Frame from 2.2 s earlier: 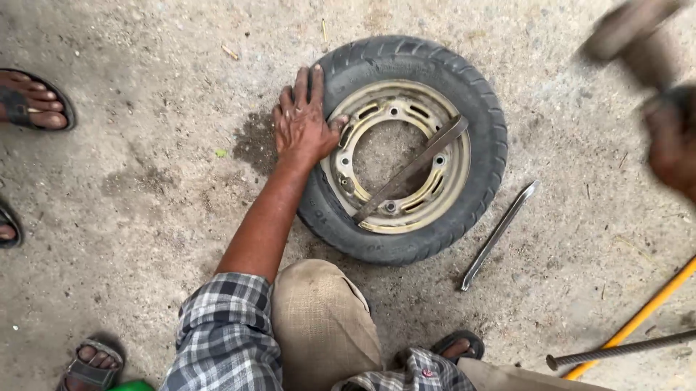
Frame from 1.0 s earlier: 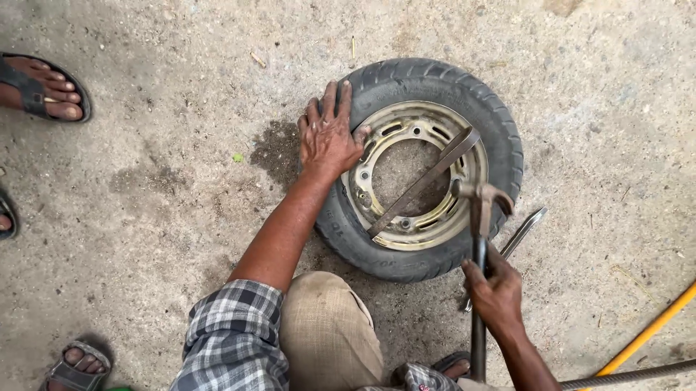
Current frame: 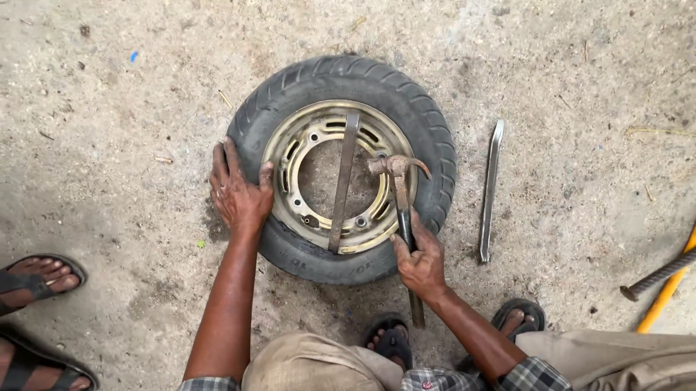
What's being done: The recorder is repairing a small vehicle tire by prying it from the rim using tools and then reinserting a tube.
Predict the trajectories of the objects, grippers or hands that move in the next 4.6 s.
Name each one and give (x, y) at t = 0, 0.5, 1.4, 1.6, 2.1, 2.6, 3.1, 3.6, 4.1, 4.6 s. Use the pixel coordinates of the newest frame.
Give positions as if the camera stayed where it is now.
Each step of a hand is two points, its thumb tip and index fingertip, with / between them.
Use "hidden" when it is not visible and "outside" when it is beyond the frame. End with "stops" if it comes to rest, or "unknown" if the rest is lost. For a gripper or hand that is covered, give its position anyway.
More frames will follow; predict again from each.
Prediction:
small black tire on a cream metal rim: (338, 172) (338, 184) (328, 179) (327, 181) (340, 180) (341, 175) (344, 179) (340, 174) (351, 178) (354, 165)
claw hammer: (405, 220) (432, 167) (419, 179) (428, 182) (490, 175) stops
dark flat tire lever with a curved end: (345, 179) (345, 179) (345, 179) (345, 179) (324, 187) (397, 214) (322, 182) (362, 187) (390, 212) (297, 166)
left hand: (269, 166)/(223, 139) (270, 169)/(224, 143) (265, 176)/(218, 151) (264, 171)/(214, 150) (270, 163)/(221, 143) (275, 160)/(227, 140) (284, 161)/(235, 138) (281, 164)/(233, 140) (287, 162)/(243, 139) (268, 149)/(251, 138)
right hand: (395, 234)/(402, 207) (412, 180)/(424, 143) (412, 196)/(425, 171) (421, 197)/(431, 181) (321, 143)/(340, 109) (426, 196)/(437, 192) (348, 163)/(352, 155) (387, 170)/(391, 166) (425, 203)/(430, 188) (323, 132)/(329, 123)

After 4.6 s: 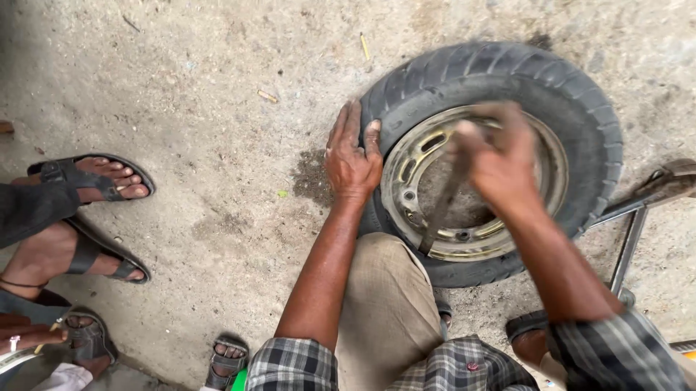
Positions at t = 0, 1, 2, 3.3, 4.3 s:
small black tire on a cream metal rim: (483, 169) (484, 195) (487, 222) (454, 181) (489, 210)
dark flat tire lever with a curved end: (451, 187) (449, 229) (572, 321) stops
straight silver tire lever: (631, 239) (631, 239) (631, 239) (604, 238) (534, 308)
left hand: (375, 123)/(352, 102) (365, 141)/(340, 117) (365, 153)/(346, 131) (329, 182)/(277, 169) (522, 330)/(554, 298)
right hand: (472, 131)/(479, 116) (519, 164)/(521, 148) (563, 273)/(579, 258) (605, 265)/(621, 262) (551, 333)/(538, 315)

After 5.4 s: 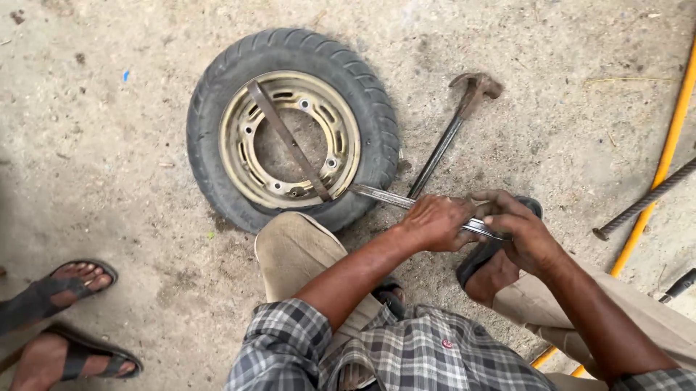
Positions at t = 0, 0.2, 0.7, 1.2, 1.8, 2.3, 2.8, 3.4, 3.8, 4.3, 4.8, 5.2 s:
claw hammer: (450, 133) (450, 133) (486, 140) (580, 227) (543, 220) (532, 228) (524, 224) (567, 239) (534, 219) (565, 212) (591, 245) (555, 247)
straight silver tire lever: (432, 211) (440, 214) (436, 202) (414, 174) (419, 172) (417, 168) (410, 165) (428, 166) (407, 160) (413, 158) (429, 170) (422, 172)
left hand: (477, 241)/(477, 214) (483, 245)/(484, 220) (479, 223)/(474, 213) (464, 200)/(447, 192) (460, 190)/(443, 182) (462, 188)/(450, 181) (458, 184)/(446, 172) (470, 188)/(464, 175) (458, 176)/(447, 171) (452, 175)/(437, 168) (465, 188)/(456, 180) (457, 184)/(443, 178)
right hand: (483, 215)/(479, 198) (476, 173)/(487, 173) (485, 166)/(485, 163) (566, 238)/(543, 239) (554, 238)/(536, 248) (518, 242)/(502, 256) (514, 241)/(500, 248) (588, 258)/(564, 269) (538, 228)/(526, 244) (550, 226)/(534, 239) (591, 264)/(570, 272) (559, 253)/(539, 263)

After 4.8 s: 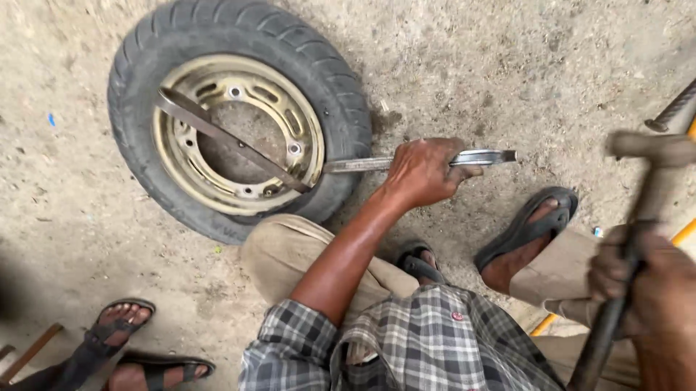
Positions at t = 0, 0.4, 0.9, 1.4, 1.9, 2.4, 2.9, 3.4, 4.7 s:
claw hammer: (631, 250) (581, 256) (663, 223) (678, 224) (590, 233) (652, 237) (640, 244) (510, 247) (470, 173)
straight silver tire lever: (420, 162) (409, 169) (397, 167) (399, 165) (411, 165) (388, 174) (396, 178) (378, 178) (435, 166)
left hand: (468, 168)/(457, 158) (457, 167)/(440, 161) (458, 171)/(439, 165) (435, 171)/(435, 164) (469, 171)/(469, 153) (443, 173)/(453, 163) (442, 175)/(450, 164) (435, 176)/(448, 161) (343, 119)/(323, 102)
right hand: (642, 232)/(614, 243) (599, 222)/(573, 237) (655, 209)/(625, 220) (666, 203)/(621, 218) (600, 204)/(572, 222) (674, 219)/(616, 240) (640, 231)/(612, 247) (515, 237)/(510, 262) (496, 165)/(486, 149)

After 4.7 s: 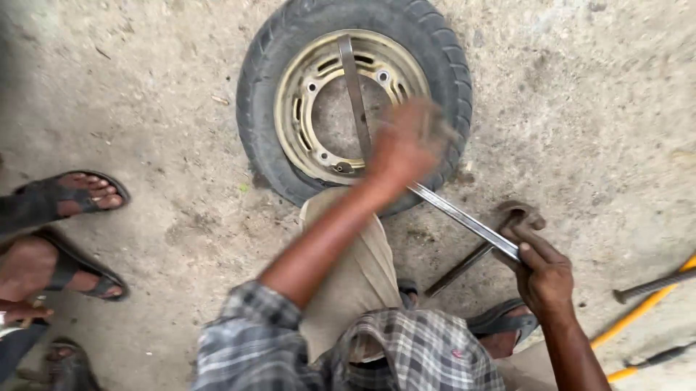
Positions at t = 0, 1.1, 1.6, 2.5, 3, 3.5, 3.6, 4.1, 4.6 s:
dark flat tire lever with a curved end: (357, 103) (357, 103) (357, 103) (357, 103) (357, 103) (357, 103) (357, 147) (350, 111) (268, 114)
straight silver tire lever: (473, 224) (451, 218) (422, 200) (432, 115) (528, 197) (523, 217) (527, 222) (537, 202) (549, 194)
right hand: (532, 248)/(523, 231) (484, 287)/(479, 272) (456, 258)/(446, 224) (438, 51)/(417, 49) (619, 196)/(593, 192) (582, 220)/(554, 216) (593, 222)/(563, 217) (620, 202)/(589, 197) (650, 198)/(621, 195)

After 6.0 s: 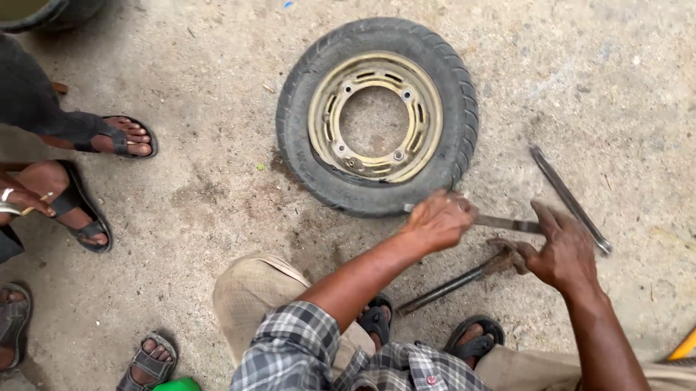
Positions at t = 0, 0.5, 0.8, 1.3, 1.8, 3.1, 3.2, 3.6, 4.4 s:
claw hammer: (459, 280) (459, 280) (459, 280) (459, 280) (459, 280) (561, 341) (615, 367) (574, 341) (568, 318)
dark flat tire lever with a curved end: (486, 220) (478, 228) (476, 227) (475, 222) (472, 208) (462, 214) (459, 215) (470, 217) (475, 206)
left hand: (461, 212)/(470, 214) (448, 218)/(472, 219) (449, 221)/(467, 214) (452, 222)/(467, 199) (453, 213)/(464, 192) (500, 254)/(492, 225) (498, 254)/(494, 221) (502, 249)/(492, 224) (513, 245)/(502, 219)
right hand: (518, 244)/(536, 201) (506, 269)/(510, 248) (511, 267)/(511, 242) (514, 259)/(511, 239) (514, 241)/(510, 222) (592, 319)/(573, 316) (669, 357)/(638, 348) (601, 312)/(599, 301) (585, 287)/(582, 271)

